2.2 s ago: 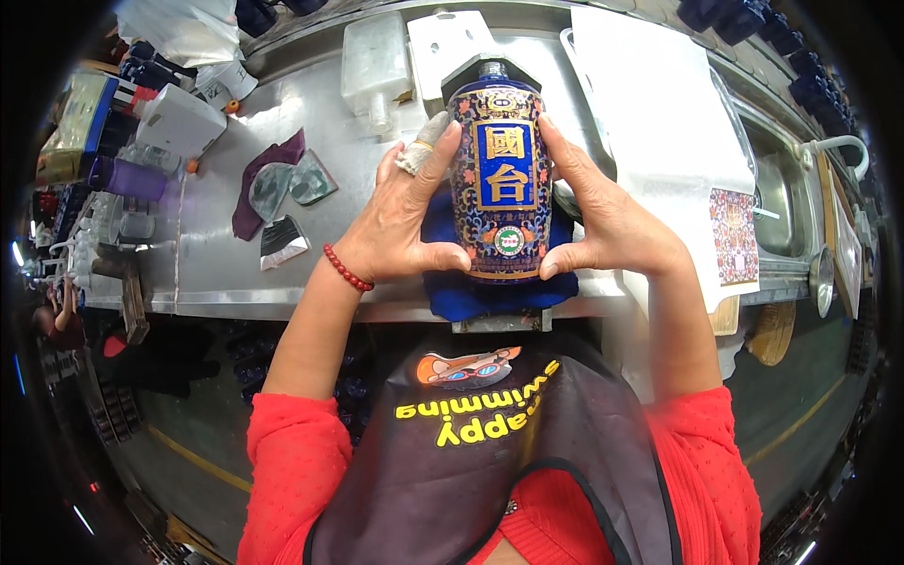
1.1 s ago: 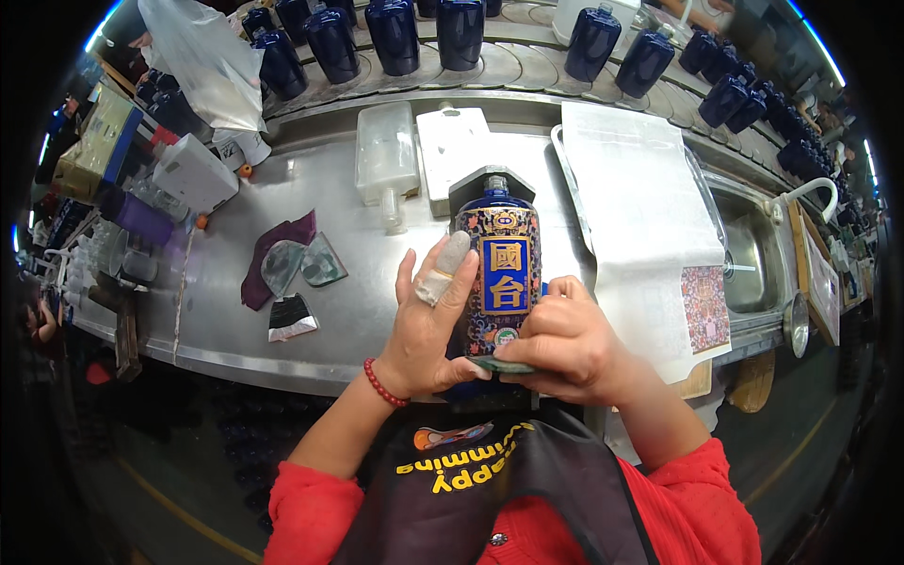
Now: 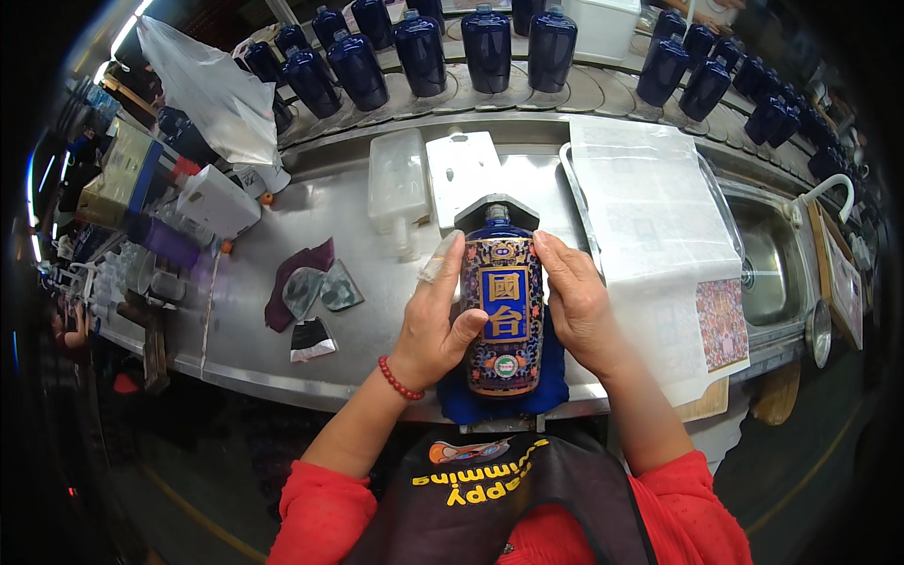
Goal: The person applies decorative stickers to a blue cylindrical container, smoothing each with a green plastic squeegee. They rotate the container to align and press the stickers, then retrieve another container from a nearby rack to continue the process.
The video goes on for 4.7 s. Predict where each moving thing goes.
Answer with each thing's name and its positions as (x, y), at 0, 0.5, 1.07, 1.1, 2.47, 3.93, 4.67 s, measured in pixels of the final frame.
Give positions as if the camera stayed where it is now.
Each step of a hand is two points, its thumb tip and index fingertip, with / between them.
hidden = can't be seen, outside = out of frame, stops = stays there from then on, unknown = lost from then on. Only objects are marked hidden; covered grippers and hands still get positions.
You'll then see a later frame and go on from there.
green plastic squeegee: (565, 260) (570, 248) hidden hidden hidden (561, 306) (523, 416)
left hand: (488, 320)/(456, 239) (519, 401)/(500, 311) (500, 384)/(489, 321) (499, 382)/(496, 325) (506, 391)/(464, 282) (500, 390)/(464, 324) (496, 384)/(471, 316)
right hand: (561, 283)/(537, 235) (579, 265)/(569, 216) (528, 378)/(542, 310) (527, 379)/(541, 310) (528, 375)/(541, 310) (557, 315)/(562, 292) (535, 395)/(527, 388)

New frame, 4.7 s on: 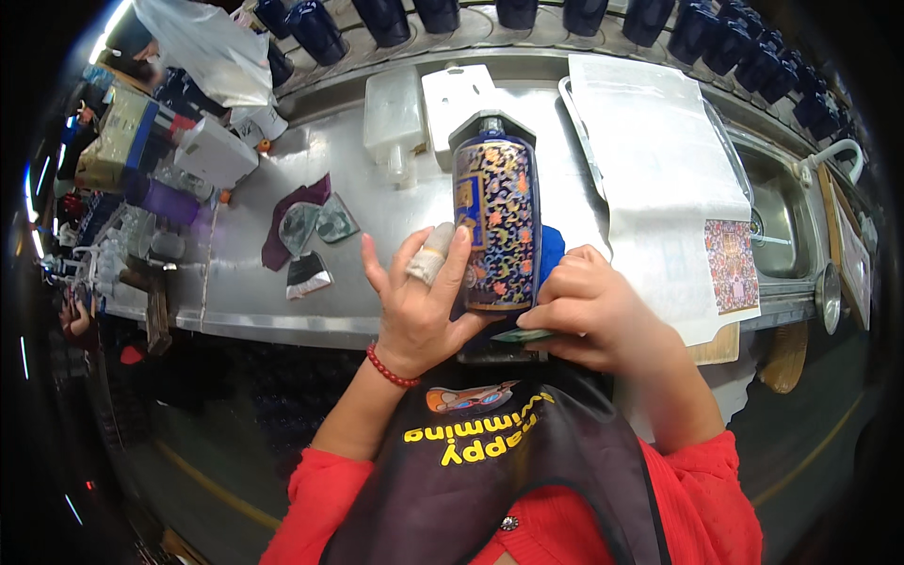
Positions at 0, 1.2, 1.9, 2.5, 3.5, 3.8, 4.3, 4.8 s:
green plastic squeegee: (523, 336) (581, 289) (556, 289) (561, 245) (565, 221) (566, 213) (522, 180) (549, 182)
left hand: (495, 310)/(466, 230) (514, 317)/(446, 212) (506, 286)/(444, 210) (524, 257)/(469, 170) (508, 223)/(474, 148) (501, 220)/(465, 155) (480, 230)/(442, 169) (466, 188)/(468, 139)
right hand: (535, 314)/(526, 302) (577, 278)/(579, 271) (559, 266)/(560, 255) (571, 230)/(565, 185) (578, 205)/(572, 162) (578, 198)/(572, 156) (524, 153)/(513, 125) (554, 154)/(540, 123)

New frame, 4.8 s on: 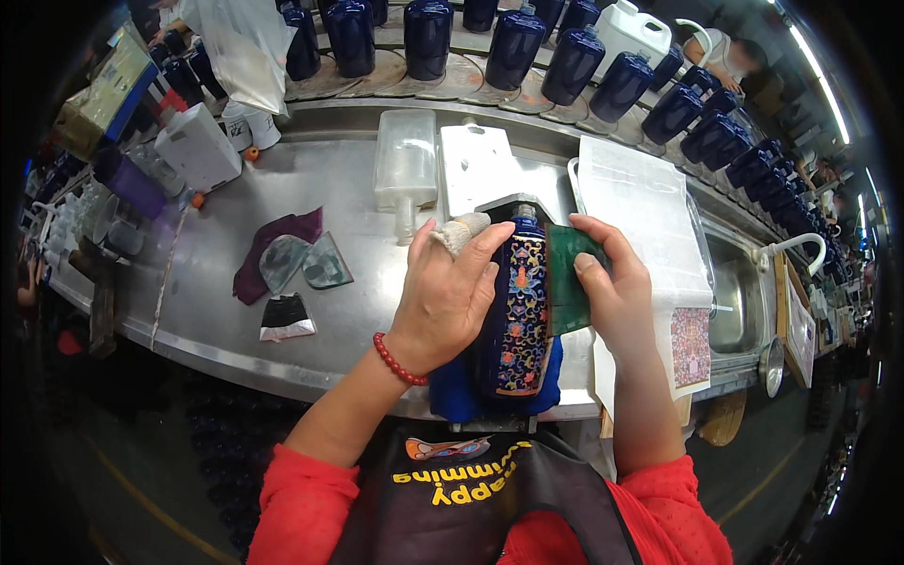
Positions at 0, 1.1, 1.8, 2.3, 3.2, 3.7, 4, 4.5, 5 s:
green plastic squeegee: (571, 278) (587, 233) (563, 212) (562, 200) (575, 203) (587, 211) (589, 218) (577, 220) (577, 228)
left hand: (493, 271)/(510, 224) (497, 254)/(508, 235) (495, 253)/(504, 237) (486, 253)/(492, 236) (498, 267)/(506, 247) (500, 253)/(509, 236) (510, 267)/(522, 250) (504, 282)/(519, 270) (482, 268)/(491, 250)
right hand: (582, 254)/(572, 219) (594, 232)/(578, 198) (564, 208)/(538, 188) (554, 200)/(525, 185) (568, 197)/(541, 181) (583, 204)/(557, 185) (588, 209)/(559, 192) (573, 211)/(547, 192) (576, 218)/(553, 203)

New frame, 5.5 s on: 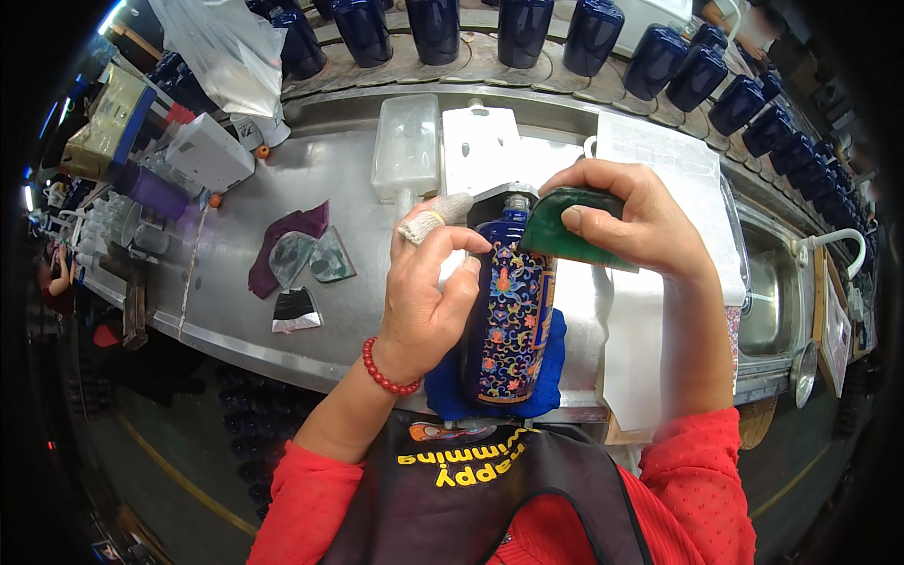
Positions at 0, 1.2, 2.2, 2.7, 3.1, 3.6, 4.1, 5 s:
green plastic squeegee: (571, 229) (566, 245) (573, 266) (578, 259) (564, 258) (592, 255) (581, 254) (578, 359)
left hand: (469, 269)/(478, 247) (464, 289)/(500, 267) (456, 285)/(481, 264) (472, 296)/(493, 271) (499, 315)/(514, 279) (534, 325)/(497, 231) (516, 319)/(480, 225) (492, 365)/(453, 266)
right hand: (565, 220)/(546, 201) (572, 233)/(553, 211) (581, 249)/(570, 224) (587, 244)/(576, 219) (573, 240)/(561, 217) (601, 235)/(590, 211) (577, 274)/(583, 247) (576, 370)/(584, 349)

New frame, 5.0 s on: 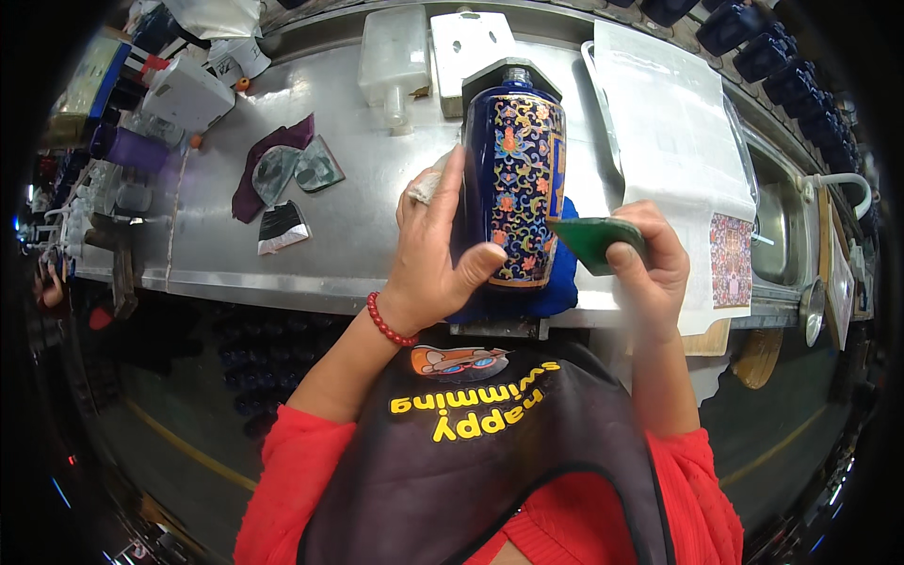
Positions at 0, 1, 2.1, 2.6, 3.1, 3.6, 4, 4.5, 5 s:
green plastic squeegee: (599, 242) (537, 313) (577, 263) (565, 271) (568, 259) (576, 255) (561, 262) (573, 256) (575, 261)
left hand: (503, 247)/(451, 148) (503, 297)/(461, 202) (498, 278)/(451, 190) (490, 285)/(513, 251) (490, 276)/(518, 241) (500, 281)/(528, 247) (501, 275)/(466, 193) (537, 328)/(524, 204) (577, 261)/(543, 115)
right hand: (598, 254)/(604, 232) (566, 325)/(570, 312) (571, 251)/(579, 211) (568, 263)/(576, 220) (578, 249)/(585, 207) (577, 244)/(583, 203) (577, 245)/(582, 205) (575, 246)/(580, 210) (575, 249)/(586, 211)

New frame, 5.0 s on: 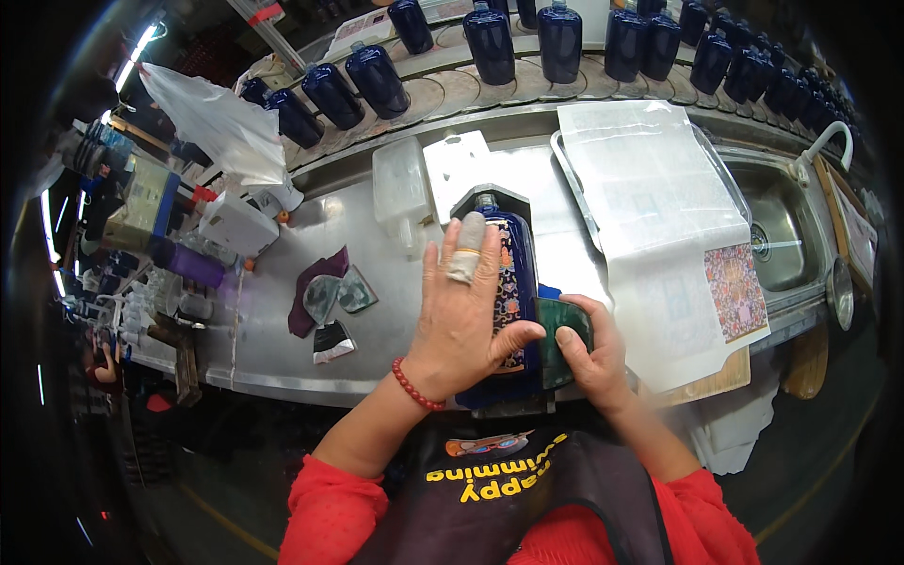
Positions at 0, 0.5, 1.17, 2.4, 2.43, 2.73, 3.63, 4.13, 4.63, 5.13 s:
blue bottle with ornate decal: (497, 290) (501, 291) (494, 280) (488, 290) (490, 289) (490, 287) (493, 293) (495, 296) (455, 293) (474, 296)
green plastic squeegee: (562, 340) (564, 340) (703, 289) hidden hidden hidden hidden hidden hidden hidden
floral patterned decal sheet: (736, 291) (736, 291) (736, 291) (732, 292) (736, 293) (755, 283) (743, 254) (771, 230) (756, 210) (759, 242)
left hand: (551, 341)/(501, 231) (560, 356)/(521, 253) (510, 367)/(527, 312) (497, 375)/(453, 314) (499, 375)/(454, 313) (504, 366)/(457, 309) unknown
right hand: (560, 330)/(566, 296) (562, 330)/(564, 297) (710, 291)/(694, 281) (753, 264)/(758, 263) (755, 266)/(760, 265) (777, 255)/(784, 256) (764, 242)/(763, 239) (769, 212)/(777, 210) (776, 194)/(782, 204) (773, 214)/(778, 217)

